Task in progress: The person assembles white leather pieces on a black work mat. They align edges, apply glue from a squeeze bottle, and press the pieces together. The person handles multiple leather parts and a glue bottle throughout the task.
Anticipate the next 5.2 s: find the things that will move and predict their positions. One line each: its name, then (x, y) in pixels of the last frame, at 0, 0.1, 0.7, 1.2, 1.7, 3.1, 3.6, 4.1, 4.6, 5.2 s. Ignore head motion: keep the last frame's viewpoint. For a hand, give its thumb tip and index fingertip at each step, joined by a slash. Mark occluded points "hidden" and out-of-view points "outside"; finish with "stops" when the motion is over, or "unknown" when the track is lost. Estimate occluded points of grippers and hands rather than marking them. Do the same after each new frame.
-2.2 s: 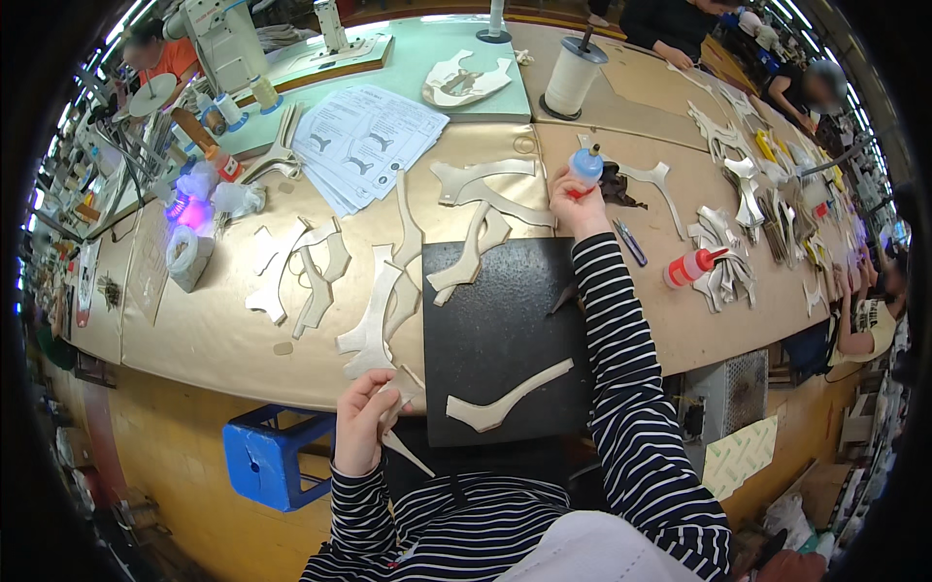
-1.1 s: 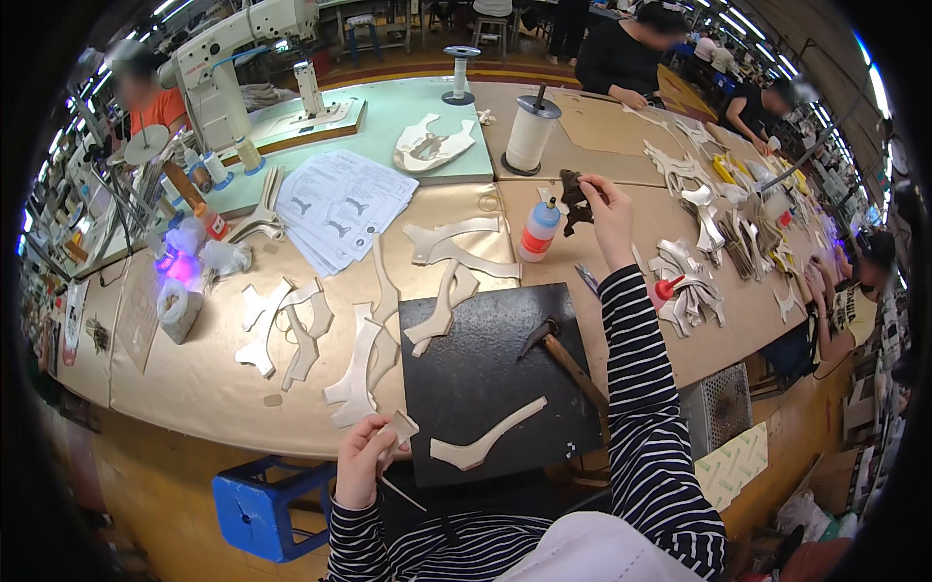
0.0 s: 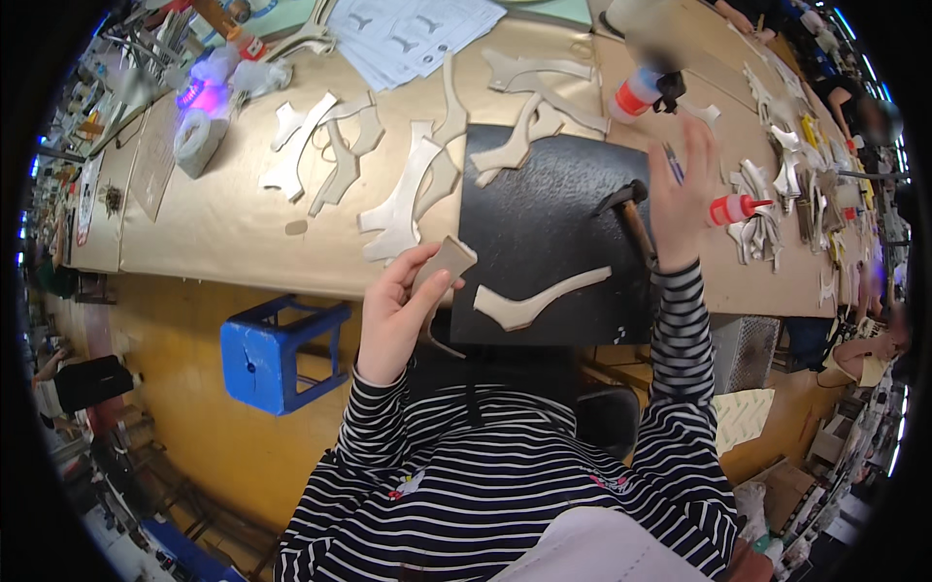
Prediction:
curved white leather piece: (441, 269) (440, 276) (456, 285) (432, 258) (440, 276) (728, 402) (718, 428) (715, 439) hidden hidden
curved white leather piece: (527, 307) (527, 307) (537, 315) (552, 320) (754, 396) (718, 395) (718, 395) (718, 395) hidden hidden
left hand: (440, 275)/(441, 247) (442, 281)/(443, 254) (463, 278)/(472, 264) (438, 241)/(444, 239) (453, 239)/(456, 235) (628, 363)/(639, 357) (587, 322)/(594, 322) (542, 280)/(552, 272) (448, 217)/(439, 195) (416, 224)/(386, 195)
right hand: (644, 151)/(658, 123) (587, 238)/(592, 202) (514, 318)/(517, 306) (517, 317)/(525, 308) (745, 397)/(749, 395) (729, 418)/(739, 407) (734, 407)/(735, 400) (764, 419)/(768, 414) (739, 379)/(743, 365) (704, 344)/(706, 319)

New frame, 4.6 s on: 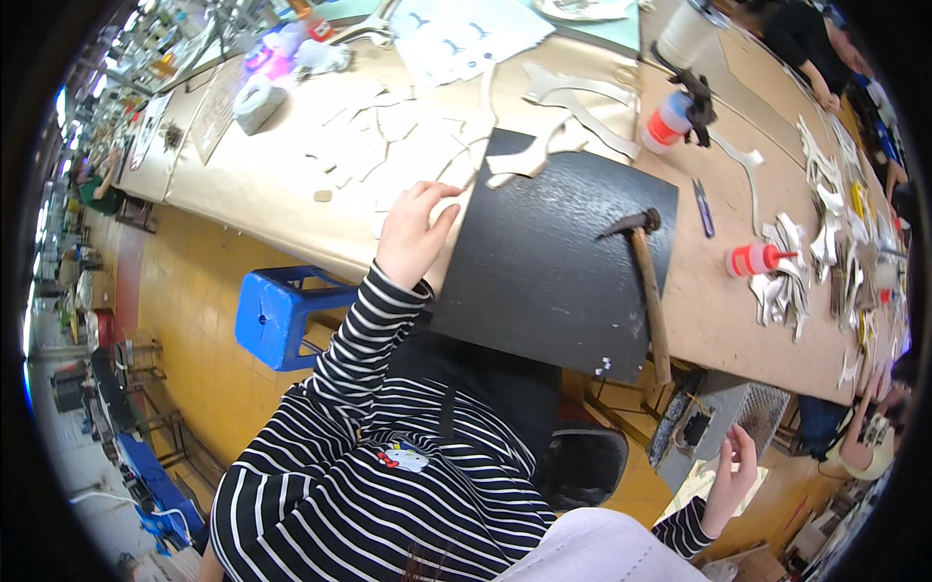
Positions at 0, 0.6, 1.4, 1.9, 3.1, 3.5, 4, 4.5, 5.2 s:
red-nozzle glue squeeze bottle: (754, 260) (754, 260) (754, 260) (754, 260) (762, 252) (766, 372) (751, 411) (731, 399) (716, 366)
Y-shaped white leather piece: hidden (336, 130) (323, 127) (315, 126) (526, 260) stops
Y-shaped white leather piece: hidden hidden (370, 98) (320, 79) (508, 224) stops
curved white leather piece: hidden (380, 147) (380, 147) (363, 109) (596, 294) stops
curved white leather piece: hidden (376, 133) (376, 133) (376, 133) (376, 133) (376, 133) (390, 133) (388, 142) (383, 151)
left hand: (455, 211)/(452, 189) (434, 216)/(413, 185) (371, 117)/(366, 93) (315, 101)/(309, 85) (451, 199)/(445, 167) (436, 185)/(417, 155) (406, 158)/(391, 137) (385, 163)/(376, 154) (504, 283)/(518, 252)
right hand: (728, 446)/(736, 432) (690, 395)/(698, 368) (682, 392)/(687, 366) (683, 399)/(689, 372) (755, 262)/(773, 243) (762, 363)/(784, 338) (734, 403)/(770, 375) (754, 396)/(743, 365) (716, 345)/(724, 333)

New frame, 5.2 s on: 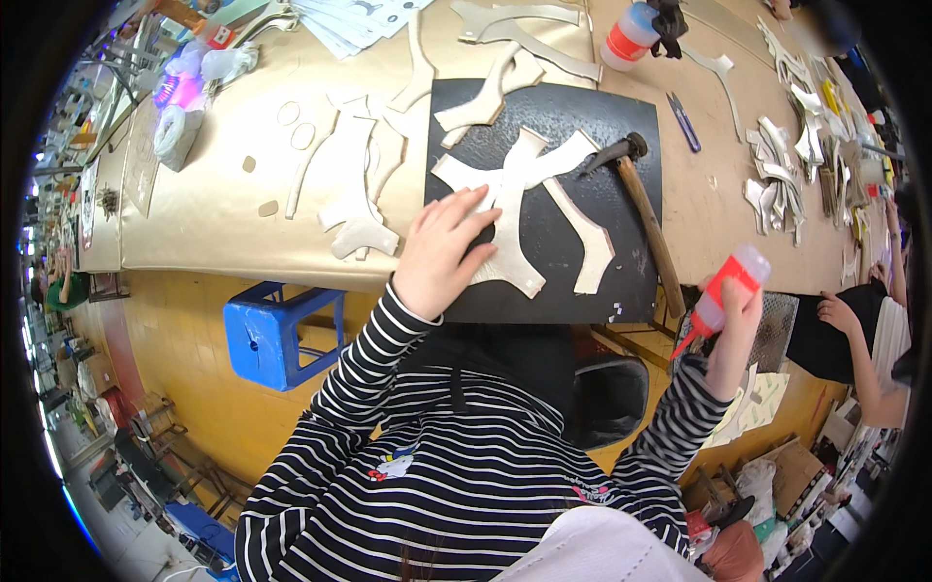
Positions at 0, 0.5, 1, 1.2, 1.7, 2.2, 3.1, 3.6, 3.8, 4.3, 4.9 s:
red-nozzle glue squeeze bottle: (730, 291) (707, 210) (701, 215) (701, 215) (701, 215) (701, 215) (754, 344) (748, 381) (729, 391) (712, 385) (709, 381)
curved white leather piece: (591, 237) (591, 237) (588, 240) (595, 240) (543, 229) (552, 203) stops
curved white leather piece: (319, 134) (319, 134) (319, 134) (319, 134) (319, 134) (311, 125) (520, 226) (496, 214) (569, 291) stops
left hand: (487, 248)/(495, 211) (510, 230)/(514, 182) (520, 226)/(520, 182) (522, 226)/(521, 182) (425, 196)/(415, 166) (292, 160)/(289, 157) (491, 232)/(497, 205) (482, 228)/(483, 211) (556, 290)/(552, 276) (557, 304)/(551, 290) (557, 300)/(548, 289)
right hand: (728, 271)/(732, 254) (661, 235)/(688, 207) (594, 263)/(612, 240) (602, 269)/(612, 250) (563, 270)/(573, 235) (718, 270)/(728, 255) (762, 352)/(770, 303) (772, 444)/(780, 331) (740, 467)/(765, 358) (723, 461)/(750, 350) (714, 455)/(744, 346)

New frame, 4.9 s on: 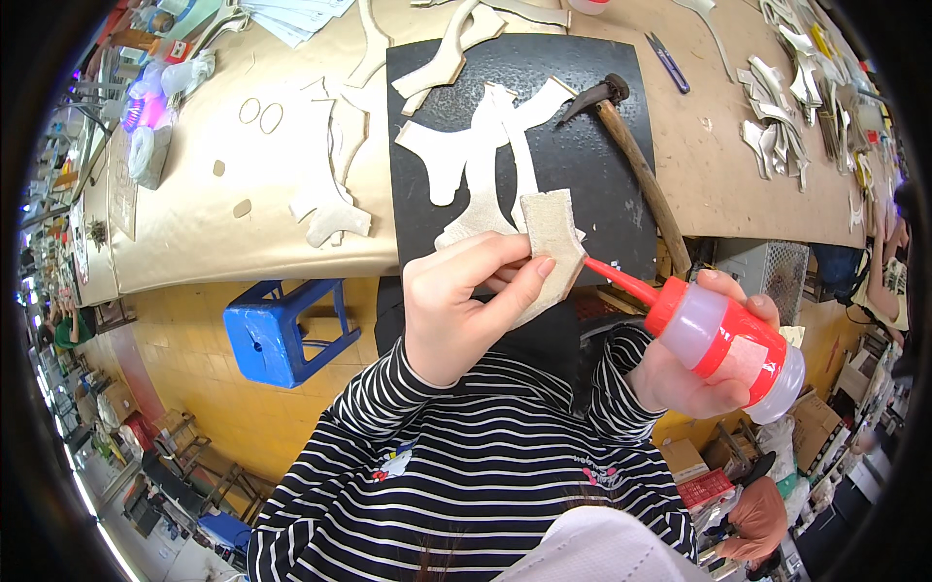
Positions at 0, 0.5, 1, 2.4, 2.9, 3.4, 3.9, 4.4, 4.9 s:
red-nozzle glue squeeze bottle: (722, 346) (706, 359) (699, 366) (683, 385) (683, 380) (684, 375) (694, 365) (710, 355) (697, 353)
curved white leather piece: (550, 258) (543, 246) (546, 250) (530, 251) (531, 251) (531, 255) (531, 257) (534, 259) (525, 254)
left hand: (541, 265)/(529, 254) (536, 256)/(524, 245) (537, 262)/(526, 248) (526, 253)/(517, 237) (524, 255)/(515, 239) (525, 260)/(518, 245) (523, 262)/(515, 248) (524, 262)/(513, 251) (517, 260)/(506, 248)
right hand: (732, 432)/(759, 304) (694, 448)/(733, 308) (664, 456)/(719, 314) (610, 457)/(711, 335) (595, 454)/(716, 339) (590, 448)/(720, 334) (608, 440)/(731, 322) (645, 442)/(749, 295) (630, 438)/(722, 292)

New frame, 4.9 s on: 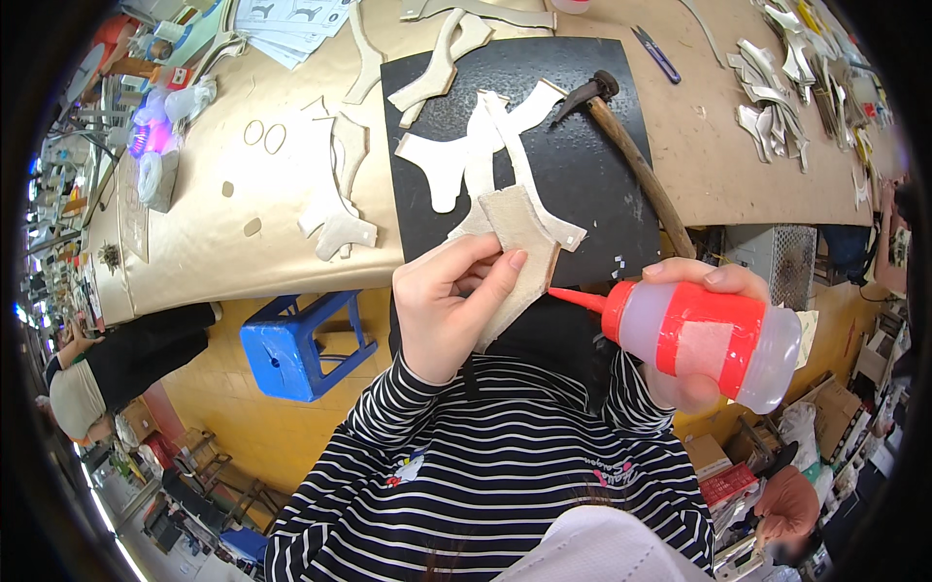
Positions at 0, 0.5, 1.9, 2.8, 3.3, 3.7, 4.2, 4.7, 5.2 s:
red-nozzle glue squeeze bottle: (699, 339) (688, 332) (756, 310) (730, 338) (703, 344) (695, 345) (690, 351) (684, 357) (677, 363)
curved white leather piece: (521, 164) (521, 164) (536, 219) (534, 242) (544, 244) stops
curved white leather piece: (523, 253) (522, 244) (708, 158) stops
left hand: (517, 260)/(506, 249) (513, 246)/(509, 235) (528, 252)/(545, 216) (533, 258)/(514, 211) (529, 269)/(521, 242) (534, 272)/(533, 254) (530, 272)/(533, 254) (530, 273)/(535, 257) (530, 270)/(529, 249)
right hand: (638, 430)/(719, 274) (671, 412)/(709, 263) (795, 317)/(760, 277) (751, 393)/(762, 283) (687, 425)/(738, 290) (652, 417)/(727, 296) (622, 416)/(718, 306) (611, 420)/(714, 311) (599, 427)/(700, 323)

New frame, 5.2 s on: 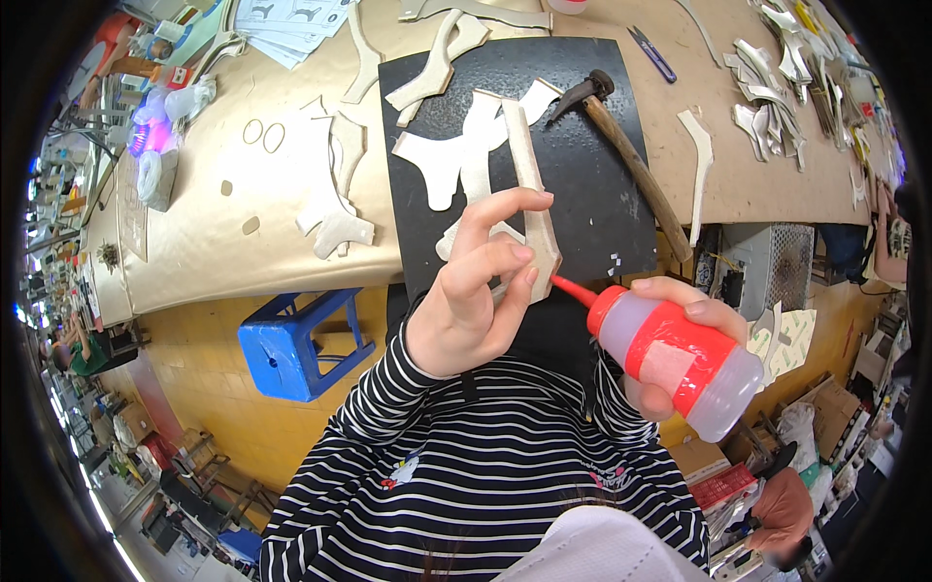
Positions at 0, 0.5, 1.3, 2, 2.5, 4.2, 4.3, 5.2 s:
red-nozzle glue squeeze bottle: (673, 358) (676, 367) (668, 372) (670, 357) (674, 346) (685, 295) (684, 292) (724, 297)
curved white leather piece: (539, 236) (530, 238) (525, 237) (527, 240) (526, 240) (509, 243) (508, 236) (495, 200)
left hand: (525, 266)/(523, 243) (518, 257)/(493, 208) (513, 254)/(474, 192) (515, 260)/(475, 198) (515, 262)/(469, 192) (497, 248)/(410, 164) (494, 246)/(408, 162) (446, 201)/(483, 163)
right hand: (595, 423)/(695, 317) (602, 440)/(697, 319) (589, 436)/(686, 324) (602, 428)/(693, 308) (608, 430)/(712, 296) (737, 339)/(692, 234) (735, 342)/(691, 235) (733, 388)/(753, 271)

